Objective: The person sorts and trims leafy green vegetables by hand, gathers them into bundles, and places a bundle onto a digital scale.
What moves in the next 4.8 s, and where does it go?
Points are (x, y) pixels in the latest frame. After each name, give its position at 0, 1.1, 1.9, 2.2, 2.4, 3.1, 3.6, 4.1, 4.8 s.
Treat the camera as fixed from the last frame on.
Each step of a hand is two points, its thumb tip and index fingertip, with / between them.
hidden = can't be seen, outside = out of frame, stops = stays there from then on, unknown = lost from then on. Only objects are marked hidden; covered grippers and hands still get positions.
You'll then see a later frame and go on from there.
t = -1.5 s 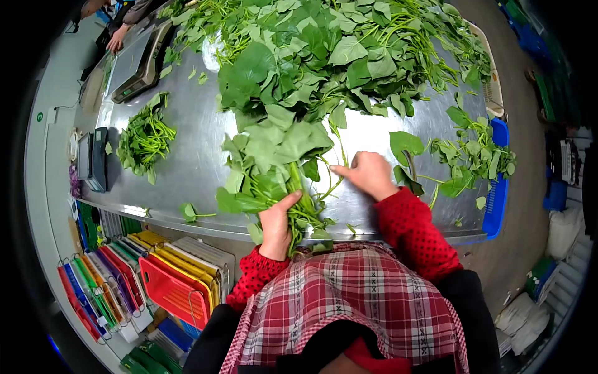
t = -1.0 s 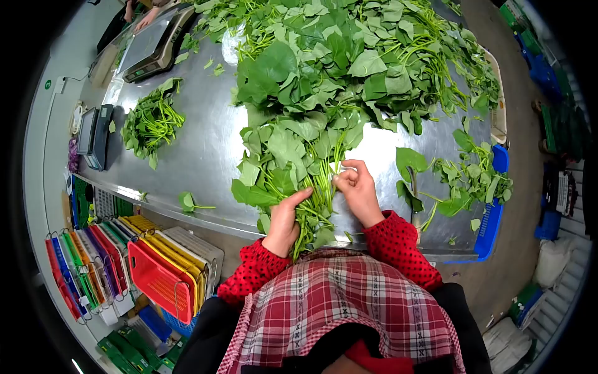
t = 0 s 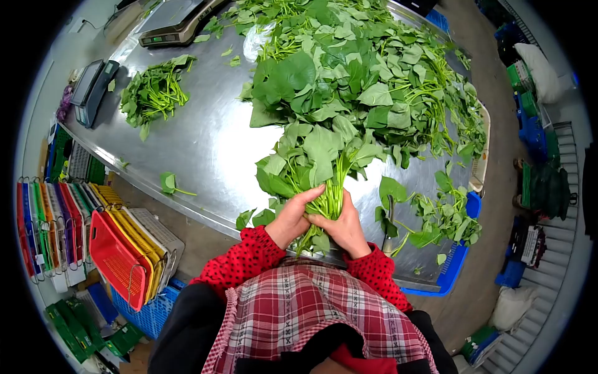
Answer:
large bunch of leafy greens: (316, 173) (315, 164) (326, 184) (339, 196) (344, 200) (351, 215) (368, 214) (358, 233) (274, 214)
curved knife with wooden handle: (389, 226) (389, 226) (410, 232) (377, 196) (384, 195) (391, 234) (440, 229) (442, 206) (367, 235)
left hand: (321, 185)/(330, 185) (315, 215)/(348, 176) (322, 162)/(318, 147) (339, 174)/(336, 159) (346, 182)/(343, 166) (360, 199)/(357, 184) (382, 193)/(394, 178) (385, 212)/(393, 196) (283, 202)/(286, 185)
right hand: (311, 218)/(331, 187) (328, 224)/(334, 192) (401, 236)/(410, 224) (375, 207)/(364, 206) (374, 206)/(361, 215) (383, 216)/(369, 236) (408, 214)/(407, 221) (404, 219)/(396, 208) (341, 205)/(332, 200)

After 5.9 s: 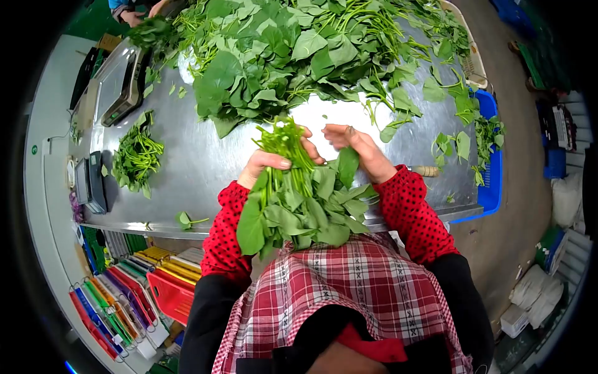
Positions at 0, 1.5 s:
large bunch of leafy greens: (297, 192) (310, 179)
left hand: (285, 163)/(311, 133) (306, 198)/(309, 193)
right hand: (349, 129)/(327, 128) (314, 207)/(313, 201)

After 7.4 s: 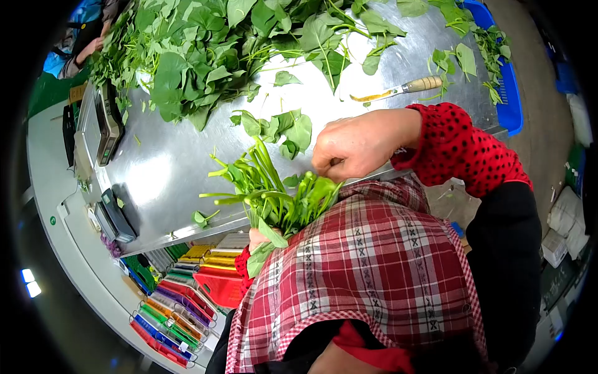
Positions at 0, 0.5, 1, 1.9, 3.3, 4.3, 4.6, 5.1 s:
large bunch of leafy greens: hidden hidden (285, 194) (290, 196) (281, 195) (285, 219) (294, 216) (297, 213)
right hand: (335, 181)/(336, 175) (323, 150)/(322, 143) (286, 130)/(280, 129) (271, 149)/(261, 138) (294, 172)/(292, 167) (291, 166)/(288, 157) (278, 145)/(275, 140) (270, 195)/(278, 183)

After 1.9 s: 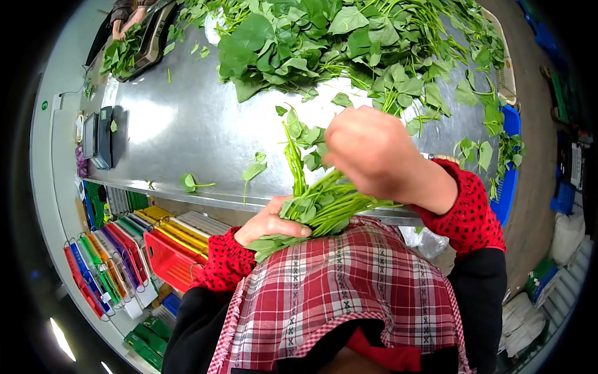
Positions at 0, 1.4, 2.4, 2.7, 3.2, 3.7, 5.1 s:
large bunch of leafy greens: (318, 201) (315, 196) (313, 218) (323, 219) (327, 217) (300, 200) (308, 194)
left hand: (307, 233)/(322, 205) (307, 234)/(324, 200) (297, 247)/(312, 193) (300, 250)/(317, 211) (300, 248)/(323, 205) (287, 236)/(301, 196) (303, 231)/(298, 202)
right hand: (343, 154)/(343, 141) (347, 182)/(350, 177) (341, 176)/(341, 168) (344, 154)/(341, 149) (317, 191)/(325, 184) (391, 137)/(386, 110) (299, 183)/(302, 126)

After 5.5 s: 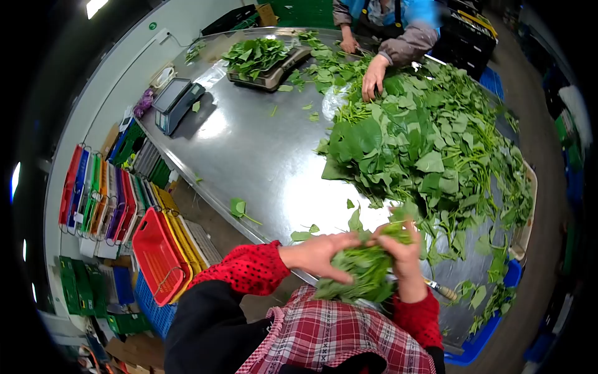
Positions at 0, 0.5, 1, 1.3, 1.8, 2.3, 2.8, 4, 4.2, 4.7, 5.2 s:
large bunch of leafy greens: (363, 264) (437, 243) (368, 249) (338, 248) (322, 242) (344, 265) (279, 226) (216, 136) (217, 139) (221, 106) (252, 34)
small bunch of leafy stems: hidden hidden hidden hidden hidden hidden hidden (202, 117) (205, 115) (200, 123) (210, 133)
left hand: (344, 273)/(355, 239) (331, 200)/(326, 181) (389, 240)/(394, 198) (352, 225)/(359, 208) (333, 233)/(334, 210) (350, 263)/(359, 232) (261, 212)/(267, 195) (198, 114)/(207, 114) (203, 114)/(210, 112) (201, 107)/(203, 112) (212, 119)/(214, 122)
right hand: (388, 237)/(396, 209) (431, 212)/(427, 192) (366, 200)/(388, 161) (394, 229)/(406, 203) (400, 251)/(405, 246) (346, 247)/(352, 226) (242, 193)/(249, 181) (197, 102)/(204, 103) (199, 109)/(206, 108) (213, 77)/(217, 77) (251, 17)/(255, 20)

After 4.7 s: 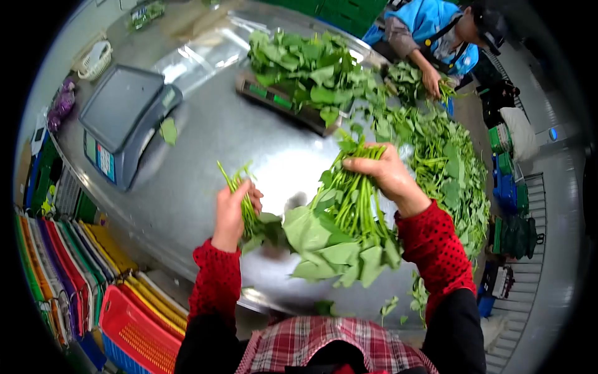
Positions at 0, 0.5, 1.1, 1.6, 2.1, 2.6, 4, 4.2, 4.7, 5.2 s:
large bunch of leafy greens: (348, 215) (339, 41) (317, 61) (320, 69) stops
small bunch of leafy stems: (250, 213) (251, 217) (251, 212) (251, 221) (295, 254) (355, 243) stops
left hand: (245, 179)/(251, 188) (247, 187)/(252, 193) (249, 186)/(255, 193) (249, 188)/(254, 194) (311, 229)/(310, 228) (393, 270)/(401, 244) (482, 254)/(477, 252) (484, 249)/(482, 249) (487, 243)/(481, 237) (480, 251)/(478, 251)
right hand: (349, 158)/(345, 152) (347, 10)/(344, 16) (328, 28)/(352, 44) (318, 236)/(319, 218) (344, 237)/(350, 220) (443, 303)/(447, 297) (483, 250)/(485, 246) (488, 254)/(487, 249) (491, 229)/(493, 227) (482, 236)/(482, 234)

